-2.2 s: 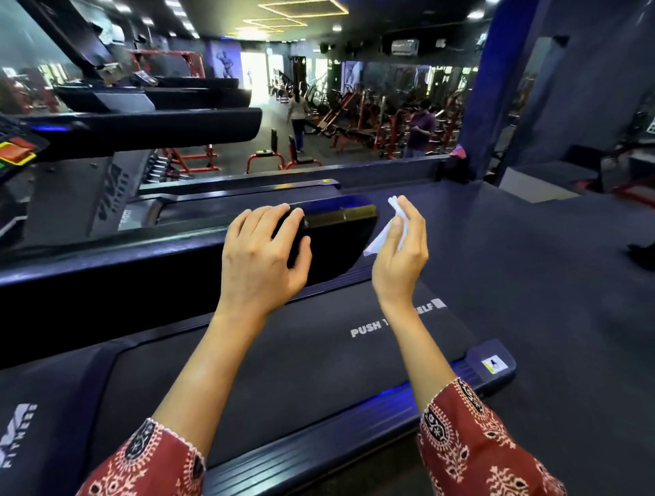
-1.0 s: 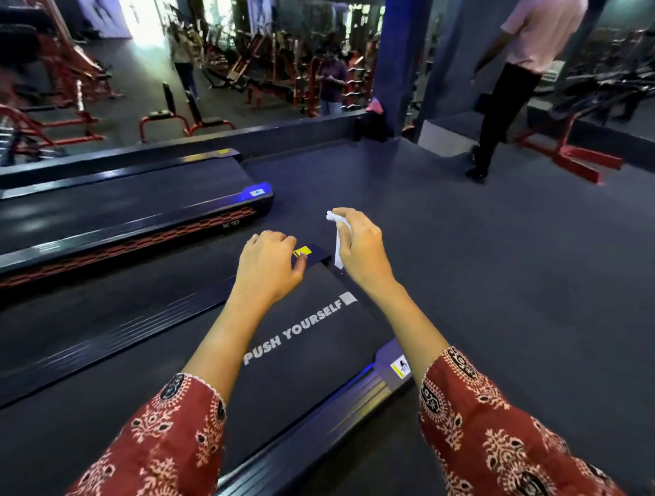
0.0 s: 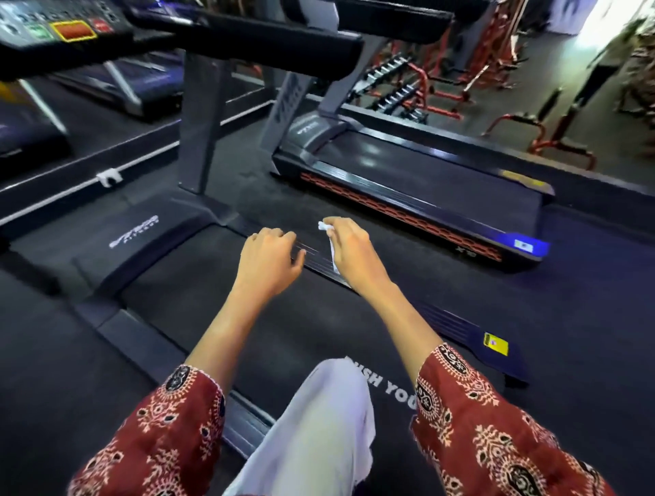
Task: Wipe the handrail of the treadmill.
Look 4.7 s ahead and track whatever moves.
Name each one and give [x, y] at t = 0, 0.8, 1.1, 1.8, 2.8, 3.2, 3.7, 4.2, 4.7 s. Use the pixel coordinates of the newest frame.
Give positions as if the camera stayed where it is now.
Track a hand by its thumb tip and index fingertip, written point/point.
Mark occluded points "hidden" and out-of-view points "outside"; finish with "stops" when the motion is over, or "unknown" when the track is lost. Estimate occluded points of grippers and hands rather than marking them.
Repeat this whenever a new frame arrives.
white cleaning wipe: [331, 240] [214, 91] [136, 47] outside outside outside outside outside outside
left hand: [297, 253]/[284, 253] [189, 95]/[178, 98] [118, 76]/[101, 70] outside outside outside outside outside outside
right hand: [331, 231]/[324, 222] [207, 74]/[202, 81] [130, 26]/[122, 35] outside outside outside outside outside outside

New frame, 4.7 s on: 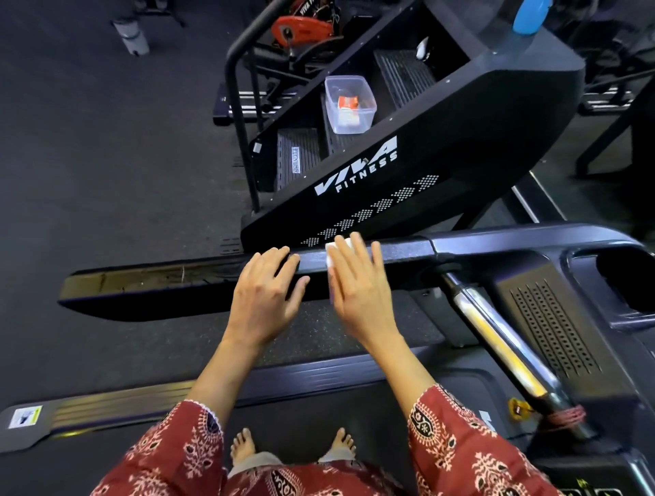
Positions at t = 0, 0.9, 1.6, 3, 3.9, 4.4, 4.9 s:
white cleaning wipe: [337, 256] [302, 260] [249, 259] [91, 290] [163, 280] [236, 261] [328, 257]
left hand: [300, 274]/[288, 256] [253, 278]/[244, 259] [212, 282]/[205, 263] [63, 303]/[59, 287] [130, 299]/[129, 276] [190, 286]/[193, 265] [265, 279]/[265, 260]
right hand: [338, 265]/[339, 245] [298, 258]/[302, 244] [247, 269]/[255, 252] [88, 286]/[105, 264] [169, 282]/[183, 257] [231, 279]/[237, 256] [317, 263]/[323, 242]

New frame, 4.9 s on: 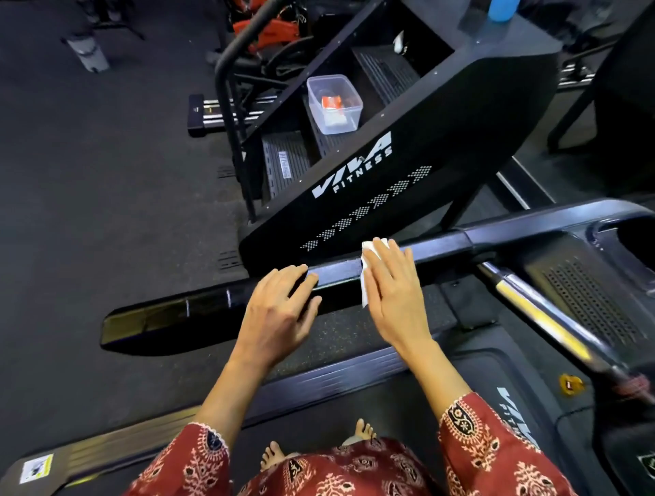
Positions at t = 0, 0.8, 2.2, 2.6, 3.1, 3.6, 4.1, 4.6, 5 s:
white cleaning wipe: [370, 262] [435, 250] [543, 213] [552, 208] [542, 215] [478, 230] [448, 249] [429, 262] [445, 262]
left hand: [314, 292]/[308, 272] [411, 272]/[403, 252] [505, 244]/[496, 218] [523, 239]/[523, 210] [499, 243]/[494, 215] [422, 272]/[422, 245] [384, 288]/[390, 262] [382, 291]/[386, 265] [387, 282]/[387, 264]
right hand: [362, 269]/[362, 247] [444, 259]/[444, 237] [531, 225]/[530, 210] [544, 219]/[537, 210] [526, 228]/[527, 209] [465, 247]/[468, 223] [437, 269]/[448, 241] [422, 280]/[441, 253] [426, 274]/[439, 255]

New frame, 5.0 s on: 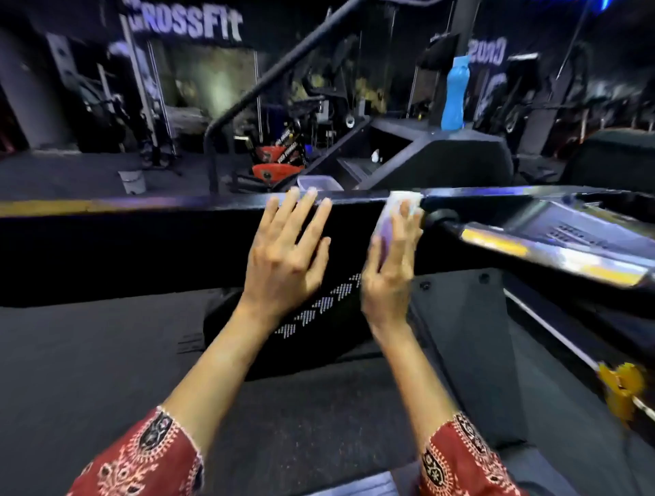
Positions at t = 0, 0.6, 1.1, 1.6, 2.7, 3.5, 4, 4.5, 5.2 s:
white cleaning wipe: [395, 217] [381, 232] [353, 235] [309, 220] [302, 243] [342, 217] [265, 235] [176, 242] [103, 226]
left hand: [320, 231]/[317, 199] [305, 250]/[295, 220] [259, 261]/[246, 232] [224, 265]/[204, 235] [243, 271]/[204, 229] [295, 254]/[284, 215] [209, 268]/[181, 232] [120, 277]/[76, 241] [68, 281]/[17, 249]
right hand: [375, 237]/[387, 209] [364, 251]/[372, 224] [334, 255]/[347, 225] [280, 244]/[284, 208] [293, 263]/[298, 232] [333, 240]/[343, 203] [258, 255]/[267, 219] [174, 268]/[165, 232] [122, 254]/[97, 211]

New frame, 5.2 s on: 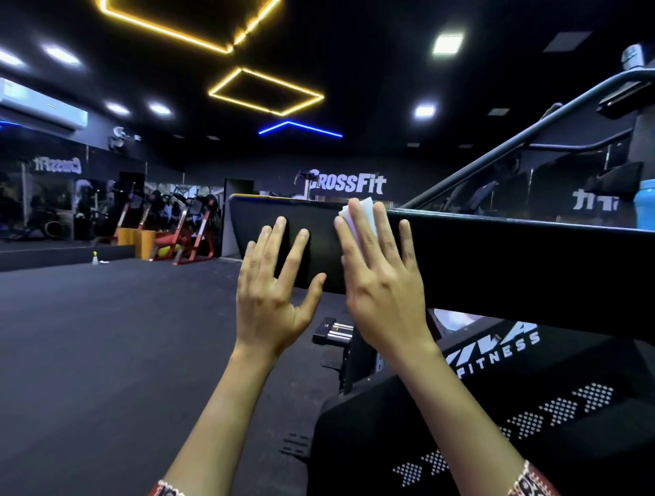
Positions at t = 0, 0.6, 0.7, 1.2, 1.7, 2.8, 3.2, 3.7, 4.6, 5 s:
white cleaning wipe: [358, 220] [348, 259] [318, 251] [257, 199] [301, 244] [492, 259] [605, 271] [643, 260] [587, 276] outside
left hand: [313, 265]/[295, 228] [288, 273]/[269, 237] [284, 272]/[261, 235] [261, 272]/[235, 238] [269, 280]/[239, 244] [432, 276]/[423, 234] [509, 282]/[504, 240] [550, 290]/[549, 247] [491, 319]/[499, 282] [551, 298]/[548, 255]
right hand: [361, 249]/[360, 206] [346, 295]/[329, 251] [331, 284]/[313, 243] [259, 237]/[250, 197] [300, 275]/[287, 232] [477, 277]/[483, 232] [569, 293]/[587, 249] [611, 273]/[632, 228] [576, 296]/[596, 254] [646, 268]/outside

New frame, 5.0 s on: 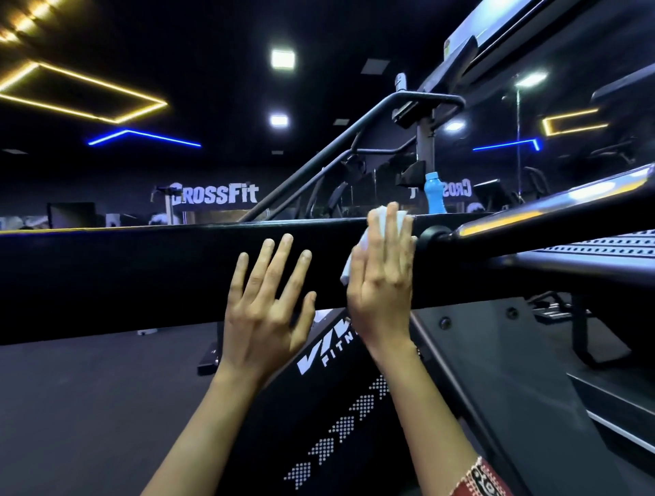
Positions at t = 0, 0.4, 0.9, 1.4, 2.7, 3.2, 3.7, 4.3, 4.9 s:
white cleaning wipe: [376, 235] [379, 261] [314, 242] [204, 268] [304, 213] [373, 175] [457, 130] [496, 169] [542, 216]
left hand: [306, 286]/[298, 249] [296, 299]/[290, 263] [210, 308]/[197, 271] [145, 321]/[126, 284] [243, 264]/[231, 224] unknown
right hand: [364, 248]/[378, 214] [369, 266]/[393, 233] [296, 257]/[313, 220] [206, 294]/[204, 250] [297, 235]/[295, 200] unknown

